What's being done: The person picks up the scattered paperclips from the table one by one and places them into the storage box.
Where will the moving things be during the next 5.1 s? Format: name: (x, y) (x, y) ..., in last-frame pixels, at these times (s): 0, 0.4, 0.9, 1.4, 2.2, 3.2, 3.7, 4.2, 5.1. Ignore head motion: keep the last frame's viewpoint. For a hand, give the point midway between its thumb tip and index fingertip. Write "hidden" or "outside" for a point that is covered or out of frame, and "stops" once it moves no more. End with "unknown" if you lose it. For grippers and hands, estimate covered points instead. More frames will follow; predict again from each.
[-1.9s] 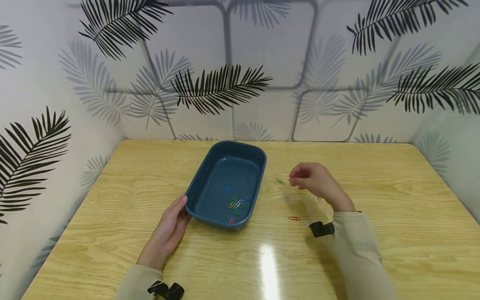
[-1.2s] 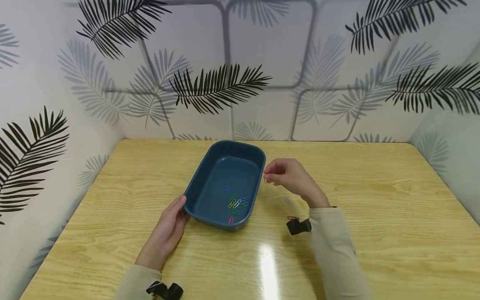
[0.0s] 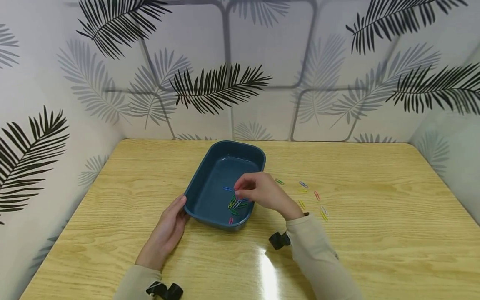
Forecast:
white paperclip: (324, 208) (324, 208) (324, 208) (324, 208) hidden hidden (322, 208) (322, 208) (311, 198)
right hand: (237, 189) (237, 190) (237, 188) (239, 188) (288, 178) (313, 205) (313, 206) (313, 206) (306, 193)

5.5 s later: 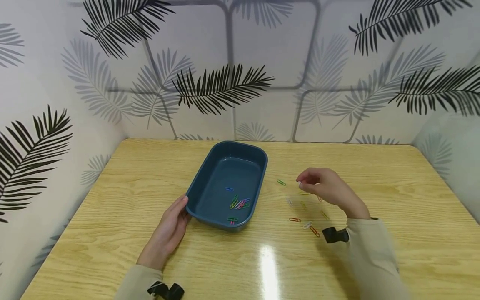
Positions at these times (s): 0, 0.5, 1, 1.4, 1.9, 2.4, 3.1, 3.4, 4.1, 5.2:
white paperclip: (299, 183) (272, 182) (256, 188) (243, 192) (242, 193) (226, 216) stops
right hand: (295, 182) (270, 180) (255, 184) (244, 187) (242, 188) (241, 185) (275, 190) (297, 194) (317, 202) (316, 209)

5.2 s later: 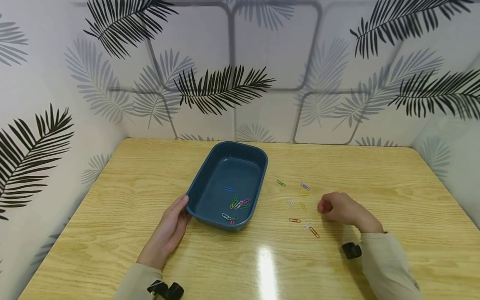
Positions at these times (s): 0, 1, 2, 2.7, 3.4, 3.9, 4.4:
yellow paperclip: (322, 214) (307, 193) (250, 187) (245, 191) (244, 192) (223, 204) (223, 204)
right hand: (316, 210) (302, 190) (250, 184) (244, 186) (243, 187) (243, 183) (261, 184)

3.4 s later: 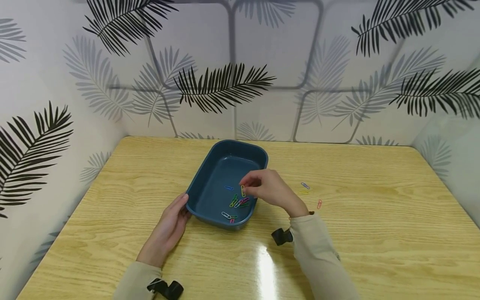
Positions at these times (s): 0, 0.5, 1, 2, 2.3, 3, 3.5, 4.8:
yellow paperclip: (244, 191) (223, 203) stops
pink paperclip: (319, 204) (319, 204) (319, 204) (319, 204) (319, 204) (315, 204) (312, 204) (302, 178)
right hand: (243, 186) (243, 182) (261, 184) (310, 187) (314, 192) (308, 200) (310, 201) (297, 175)

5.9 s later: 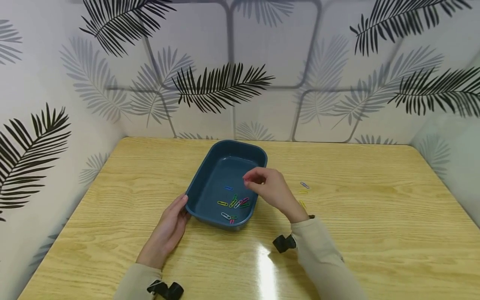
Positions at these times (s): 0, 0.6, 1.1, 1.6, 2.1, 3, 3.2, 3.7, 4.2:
pink paperclip: (246, 181) (245, 181) (238, 210) stops
white paperclip: (307, 223) (307, 223) (307, 223) (307, 223) (307, 223) (306, 218) (305, 215) (306, 205) (303, 208)
right hand: (246, 180) (245, 179) (246, 179) (259, 185) (295, 200) (300, 213) (300, 210) (301, 204) (301, 204)

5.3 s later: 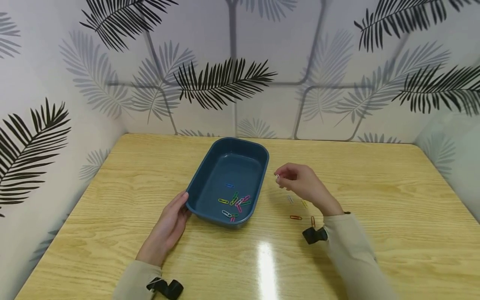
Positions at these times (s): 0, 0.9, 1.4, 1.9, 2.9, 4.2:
white paperclip: (277, 179) (247, 182) (246, 183) (245, 185) (239, 201) (239, 201)
right hand: (275, 176) (247, 176) (246, 178) (246, 177) (261, 169) (300, 176)

